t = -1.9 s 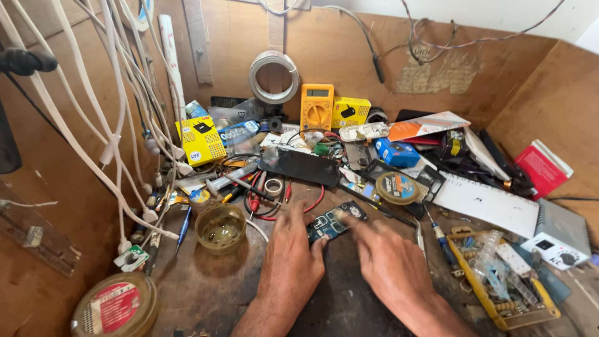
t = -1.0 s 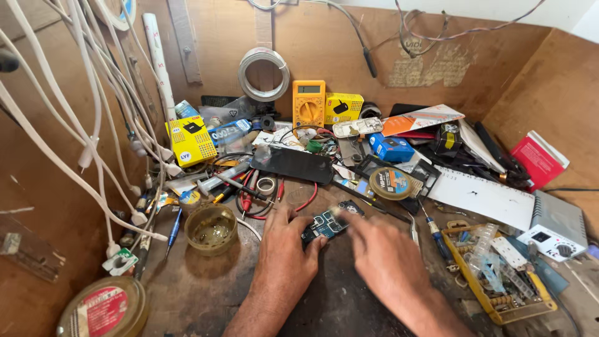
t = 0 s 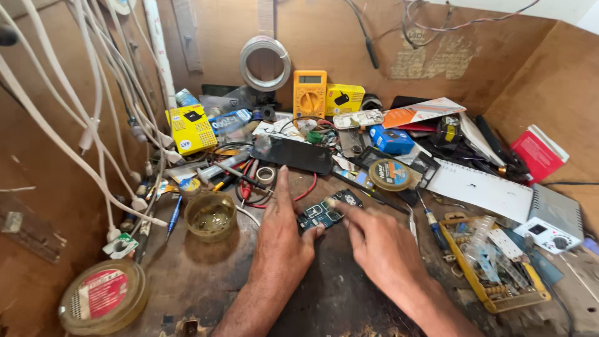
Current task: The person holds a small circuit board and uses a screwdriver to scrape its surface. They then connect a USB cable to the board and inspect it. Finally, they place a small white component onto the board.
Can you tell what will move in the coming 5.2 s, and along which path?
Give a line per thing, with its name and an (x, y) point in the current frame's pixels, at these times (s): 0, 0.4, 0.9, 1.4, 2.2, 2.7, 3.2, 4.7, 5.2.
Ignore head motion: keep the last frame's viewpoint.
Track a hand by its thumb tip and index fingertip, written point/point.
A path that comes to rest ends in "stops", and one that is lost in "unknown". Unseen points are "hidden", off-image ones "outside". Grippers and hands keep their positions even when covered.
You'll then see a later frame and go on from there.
small phone circuit board: (328, 211) (328, 210) (329, 211) (330, 213) (329, 209) (343, 201) (334, 214) (333, 224) (325, 197)
small cleaning toothbrush: (343, 213) (335, 214) (343, 214) (347, 217) (391, 217) (395, 212) (396, 212) (372, 230) (372, 227)
left hand: (320, 231)/(277, 169) (320, 231)/(278, 173) (319, 232)/(286, 176) (319, 233)/(292, 181) (316, 228)/(296, 184) (344, 210)/(330, 194) (349, 213)/(328, 188) (327, 199)/(342, 201) (326, 184)/(321, 175)
right hand: (351, 224)/(335, 201) (345, 229)/(330, 204) (350, 231)/(340, 203) (357, 225)/(347, 206) (382, 214)/(381, 194) (388, 212)/(392, 206) (390, 212)/(393, 206) (366, 229)/(375, 221) (367, 228)/(375, 221)

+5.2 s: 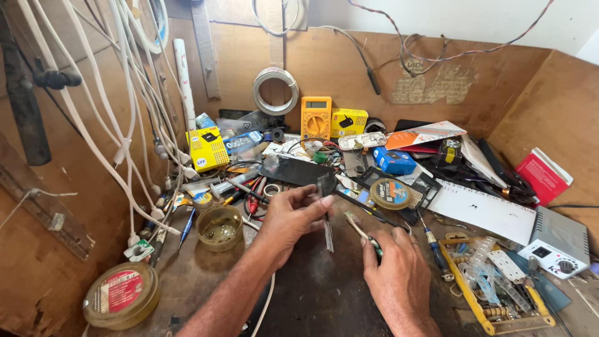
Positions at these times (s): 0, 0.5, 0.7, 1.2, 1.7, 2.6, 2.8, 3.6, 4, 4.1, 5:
small phone circuit board: (327, 212) (321, 201) (319, 214) (325, 218) (323, 220) (321, 221) (322, 222) (324, 222) stops
small cleaning toothbrush: (371, 242) (373, 240) (376, 240) (375, 228) (342, 222) (333, 219) (335, 223) (334, 236) (360, 220) (338, 240) (361, 238)
left hand: (327, 200)/(324, 192) (322, 212)/(309, 184) (315, 228)/(301, 195) (319, 234)/(309, 203) (317, 236)/(295, 190) (317, 237)/(293, 193) (317, 238)/(294, 193) (317, 241)/(293, 194) (316, 240)/(293, 195) (318, 238)/(293, 193) (320, 236)/(297, 195)
right hand: (366, 243)/(374, 237) (368, 241)/(376, 239) (371, 238)/(378, 235) (369, 225)/(374, 215) (345, 231)/(337, 214) (338, 231)/(330, 211) (338, 234)/(333, 214) (339, 254)/(332, 229) (364, 237)/(359, 219) (341, 247)/(333, 228) (364, 252)/(361, 241)

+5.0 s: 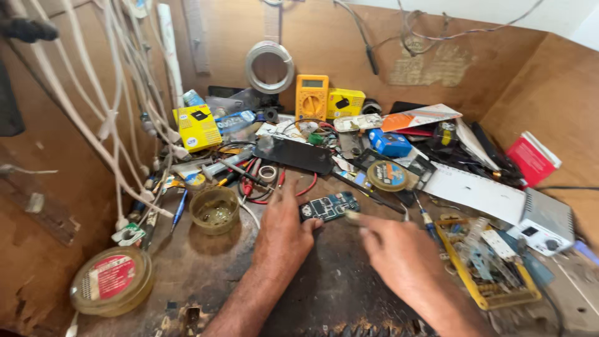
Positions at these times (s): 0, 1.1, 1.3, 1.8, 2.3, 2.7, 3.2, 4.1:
small cleaning toothbrush: (360, 221) (346, 211) (357, 204) (385, 216) (385, 222) (386, 222) hidden hidden
white USB cable: (252, 215) (252, 215) (252, 215) (252, 215) (252, 215) (238, 206) (268, 229) (320, 271)
left hand: (319, 219)/(295, 177) (316, 218)/(294, 180) (317, 220)/(295, 181) (312, 221)/(296, 184) (320, 209)/(304, 186) (266, 243)/(260, 218) (301, 241)/(307, 211) (325, 222)/(313, 197)
right hand: (364, 235)/(360, 224) (345, 219)/(339, 204) (357, 214)/(355, 203) (374, 214)/(377, 197) (378, 220)/(397, 202) (378, 220)/(393, 205) (370, 213)/(367, 205) (373, 204)/(373, 191)

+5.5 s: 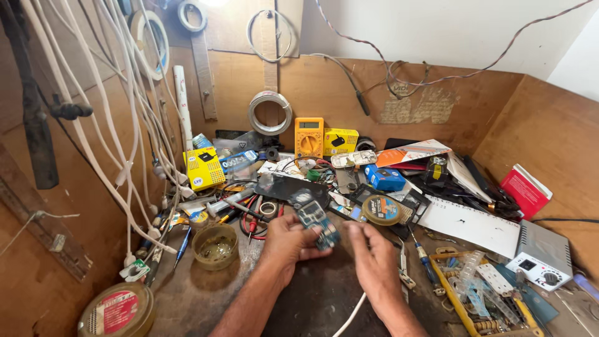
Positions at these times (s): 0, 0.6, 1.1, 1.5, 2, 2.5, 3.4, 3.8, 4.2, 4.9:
small phone circuit board: (314, 221) (305, 213) (304, 213) (304, 213) (316, 218) (322, 222) (306, 212) stops
white USB cable: (353, 314) (348, 313) (343, 309) (341, 309) (340, 309) (343, 311) (345, 302) stops
left hand: (320, 228)/(318, 220) (309, 223)/(276, 199) (310, 223)/(279, 198) (309, 222)/(280, 197) (310, 216)/(306, 206) (311, 209)/(318, 209) (289, 203)/(299, 196) stops
right hand: (354, 226)/(345, 224) (334, 246)/(333, 239) (332, 245)/(331, 244) (332, 245)/(331, 244) (351, 228)/(348, 228) (339, 232)/(335, 243) (354, 233)/(341, 235) (337, 243)/(337, 236) stops

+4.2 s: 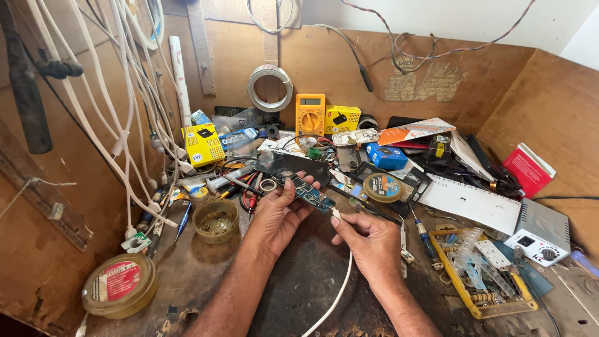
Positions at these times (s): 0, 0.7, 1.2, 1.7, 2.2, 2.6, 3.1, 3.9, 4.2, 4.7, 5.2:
white USB cable: (344, 282) (343, 283) (335, 277) (339, 284) (342, 285) (341, 288) (338, 296) (337, 288) stops
left hand: (289, 180)/(302, 174) (292, 181)/(303, 174) (292, 168)/(303, 165) (287, 167)/(301, 165) (291, 168)/(307, 164) (293, 169)/(310, 165) (295, 171)/(311, 169) stops
right hand: (335, 221)/(335, 218) (335, 220)/(335, 218) (341, 206)/(340, 203) (336, 208)/(337, 203) (336, 212)/(336, 208) (334, 215)/(334, 211) (333, 218)/(333, 215) (335, 214)/(334, 213) (336, 213)/(336, 217) (338, 213)/(337, 216) (339, 214)/(338, 212)

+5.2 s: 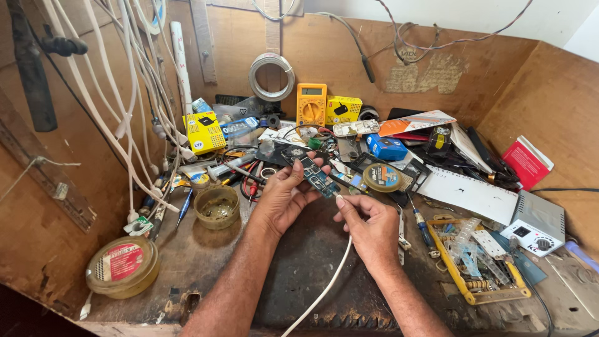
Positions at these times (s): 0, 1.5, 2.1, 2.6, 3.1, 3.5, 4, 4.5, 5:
left hand: (298, 161)/(313, 155) (321, 168)/(319, 173) (323, 168)/(317, 177) (307, 163)/(312, 183) (300, 167)/(311, 169) (304, 167)/(310, 167) (305, 167)/(311, 168) (305, 166)/(312, 166) (324, 185)/(324, 168)
right hand: (340, 202)/(338, 200) (333, 200)/(334, 205) (326, 205)/(330, 204) (332, 202)/(335, 201) (336, 199)/(334, 199) (338, 199)/(334, 201) (339, 199)/(333, 201) stops

